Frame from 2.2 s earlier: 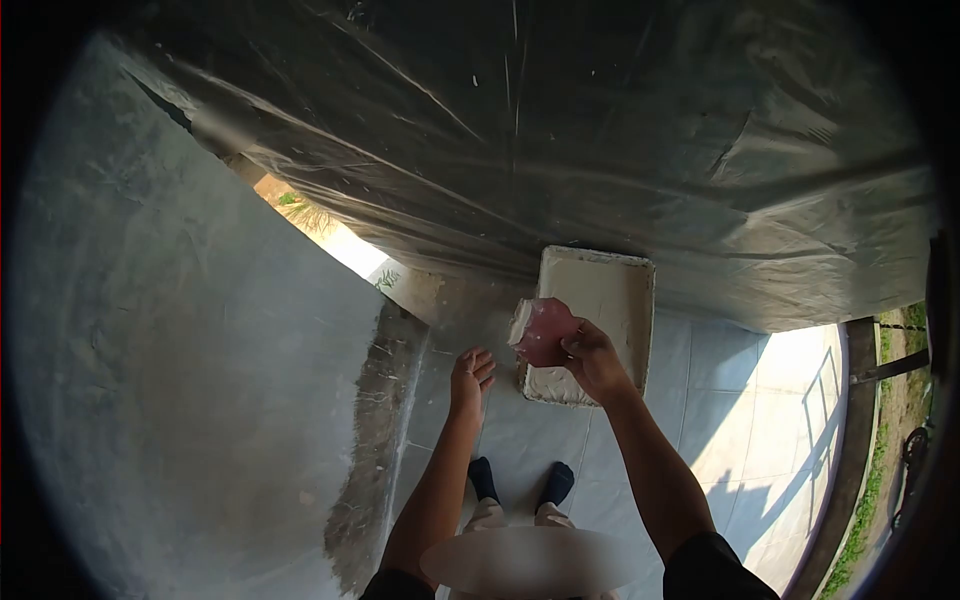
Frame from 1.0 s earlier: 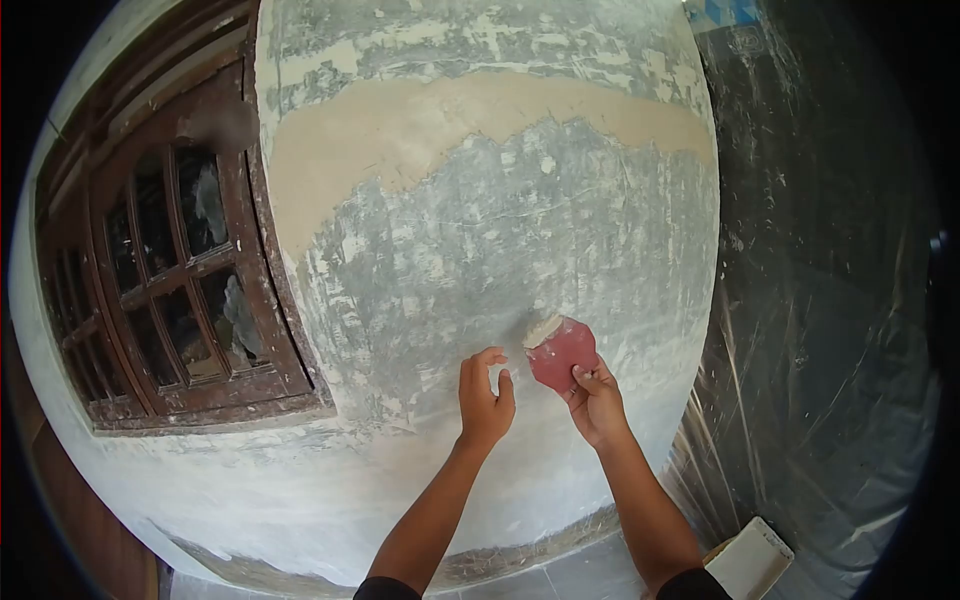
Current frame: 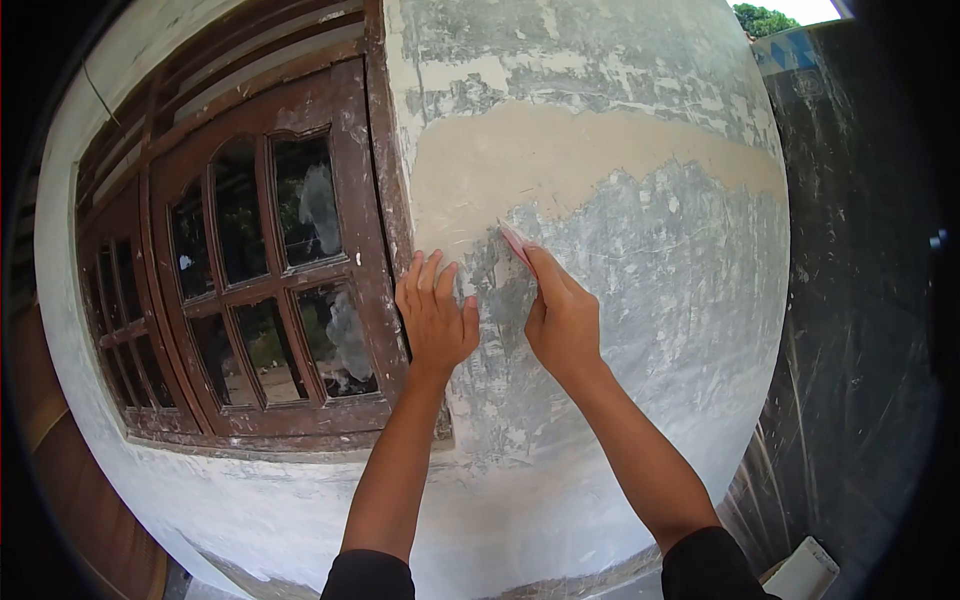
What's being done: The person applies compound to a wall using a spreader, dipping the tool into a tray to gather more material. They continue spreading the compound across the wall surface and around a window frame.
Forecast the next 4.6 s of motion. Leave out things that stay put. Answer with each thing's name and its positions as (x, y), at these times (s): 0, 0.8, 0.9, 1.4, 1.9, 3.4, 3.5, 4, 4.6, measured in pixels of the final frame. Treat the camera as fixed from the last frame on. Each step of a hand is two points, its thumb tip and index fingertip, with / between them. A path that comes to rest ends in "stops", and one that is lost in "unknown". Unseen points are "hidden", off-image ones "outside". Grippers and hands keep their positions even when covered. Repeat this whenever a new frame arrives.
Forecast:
red plastic spreader: (518, 246) (512, 307) (539, 278) (536, 184) (515, 212) (513, 220) (526, 220) (529, 202) (510, 206)
right hand: (541, 288)/(530, 248) (535, 334)/(524, 293) (564, 296)/(551, 246) (543, 189)/(541, 143) (517, 210)/(519, 164) (517, 218)/(526, 175) (530, 218)/(539, 179) (534, 199)/(553, 160) (522, 202)/(536, 167)

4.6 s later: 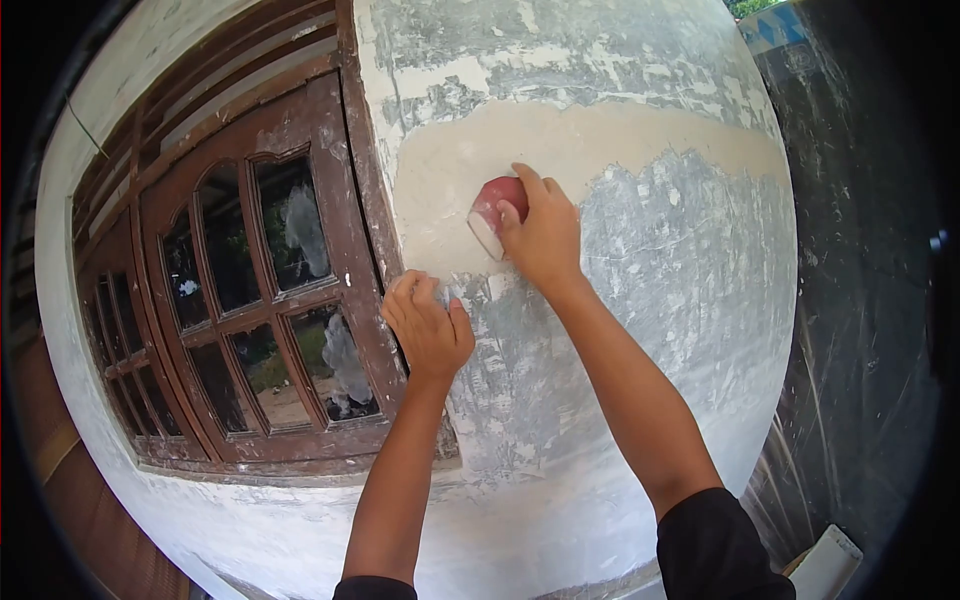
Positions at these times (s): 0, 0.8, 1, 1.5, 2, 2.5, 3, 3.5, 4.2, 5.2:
red plastic spreader: (499, 213) (558, 168) (506, 212) (552, 175) (559, 172) (489, 231) (559, 174) (578, 211) (562, 226) (533, 219)
right hand: (512, 208)/(523, 169) (560, 160)/(567, 127) (508, 211)/(505, 172) (558, 166)/(568, 133) (562, 163)/(572, 126) (491, 233)/(490, 189) (562, 164)/(573, 132) (584, 200)/(604, 168) (564, 214)/(587, 183) (538, 214)/(559, 175)

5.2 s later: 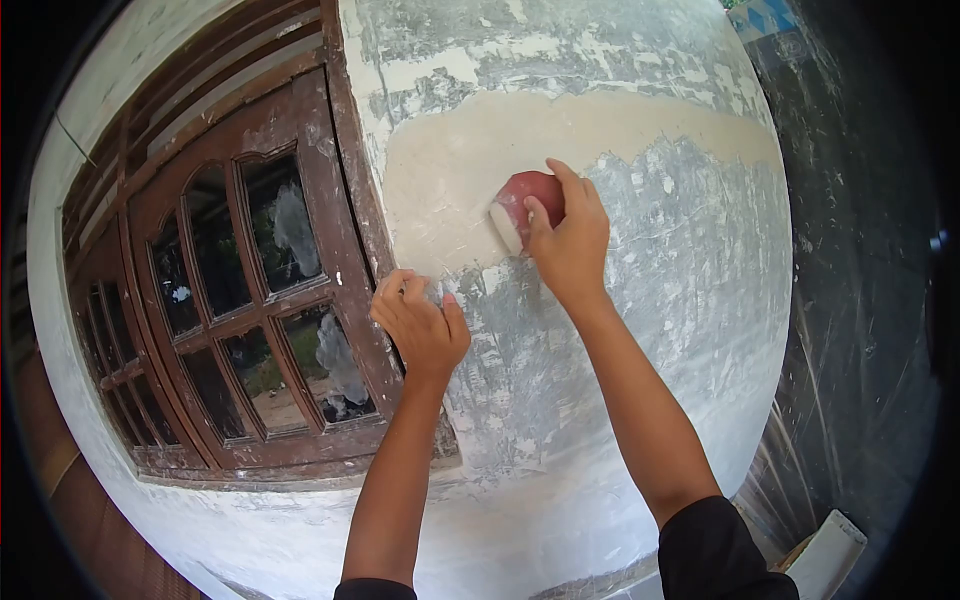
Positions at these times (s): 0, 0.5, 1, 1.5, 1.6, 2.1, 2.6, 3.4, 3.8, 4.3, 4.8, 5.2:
red plastic spreader: (526, 210) (496, 240) (507, 211) (534, 214) (603, 199) (592, 186) (535, 199) (592, 207) (615, 188) (583, 197) (499, 221) (489, 227)
left hand: (445, 298)/(421, 274) (446, 297)/(422, 273) (445, 297)/(421, 272) (442, 298)/(419, 273) (441, 299)/(418, 271) (444, 297)/(422, 272) (458, 312)/(409, 278) (466, 325)/(410, 288) (464, 327)/(415, 292) (464, 325)/(419, 294) (462, 327)/(424, 296) unknown
right hand: (531, 204)/(552, 165) (504, 236)/(514, 196) (515, 201)/(533, 165) (541, 204)/(556, 170) (598, 191)/(618, 164) (598, 178)/(618, 147) (540, 195)/(558, 154) (594, 201)/(616, 169) (607, 183)/(622, 152) (587, 192)/(606, 156) (506, 215)/(518, 173) (492, 227)/(505, 181)

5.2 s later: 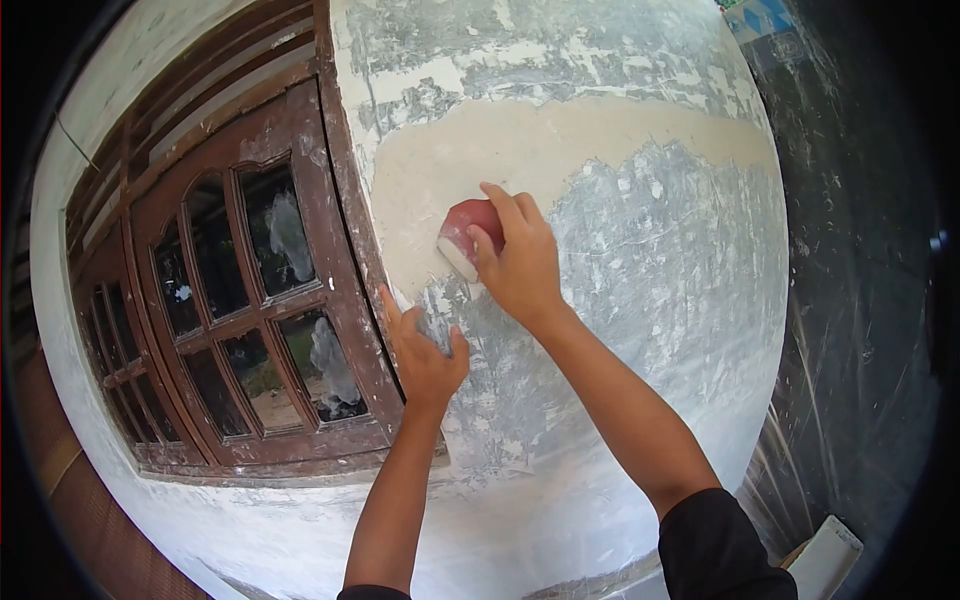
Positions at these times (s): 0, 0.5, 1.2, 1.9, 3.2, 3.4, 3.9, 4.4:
red plastic spreader: (471, 235) (456, 247) (568, 200) (678, 296) (852, 504) (855, 531) (837, 573) (806, 596)
right hand: (474, 235)/(486, 190) (458, 245)/(460, 201) (574, 191)/(593, 164) (700, 286)/(700, 254) (864, 499)/(866, 495) (864, 529)/(866, 525) (846, 573)/(846, 569) outside/(816, 593)

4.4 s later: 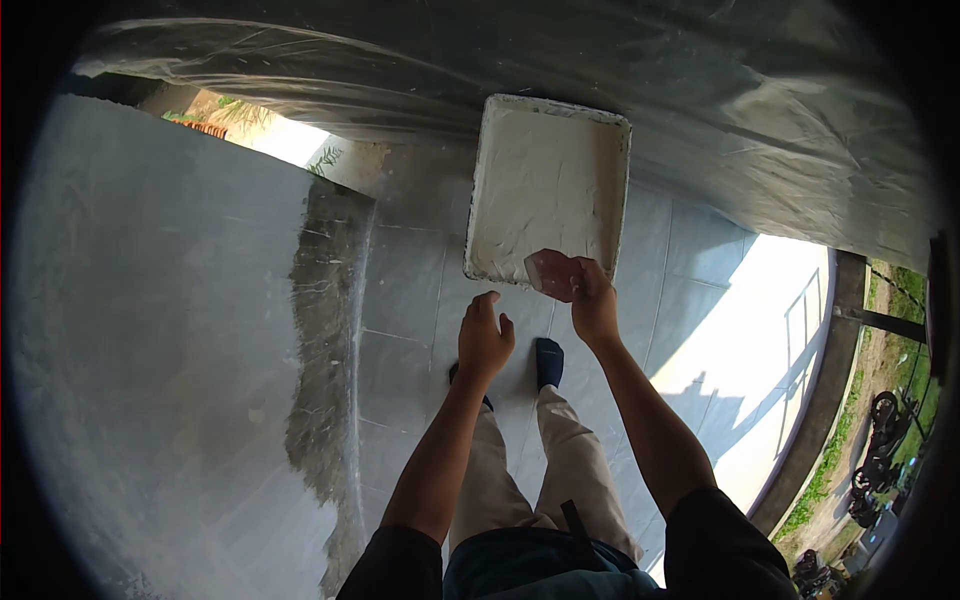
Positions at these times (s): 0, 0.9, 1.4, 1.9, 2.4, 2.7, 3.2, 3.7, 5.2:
red plastic spreader: (554, 274) (504, 253) (504, 253) (521, 253) (534, 229) (534, 194) (345, 134) hidden hidden
right hand: (577, 279)/(573, 260) (518, 255)/(500, 237) (515, 244)/(496, 229) (524, 235)/(510, 223) (548, 214)/(534, 200) (554, 179)/(535, 166) (393, 108)/(376, 83) unknown

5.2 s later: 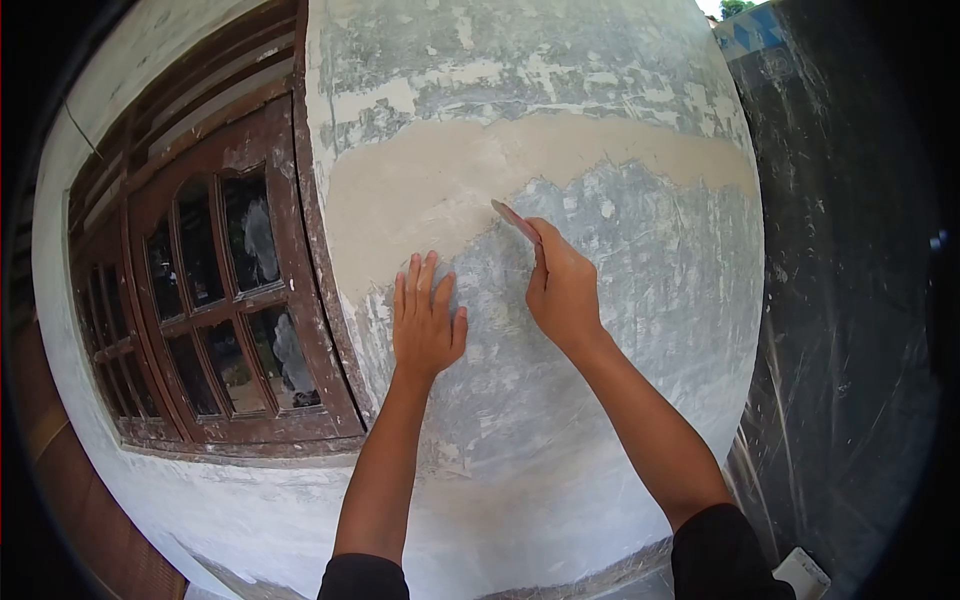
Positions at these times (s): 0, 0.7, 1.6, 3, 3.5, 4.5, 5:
red plastic spreader: (518, 223) (507, 258) (516, 196) (521, 184) (473, 210) (542, 182) (546, 177)
left hand: (459, 308)/(449, 272) (455, 311)/(442, 283) (466, 299)/(457, 276) (465, 298)/(456, 274) (465, 298)/(456, 274) (472, 314)/(475, 278) (473, 315)/(475, 277)
right hand: (541, 248)/(533, 219) (503, 297)/(497, 263) (525, 188)/(529, 144) (530, 178)/(543, 138) (479, 204)/(479, 162) (551, 174)/(564, 142) (556, 168)/(572, 141)

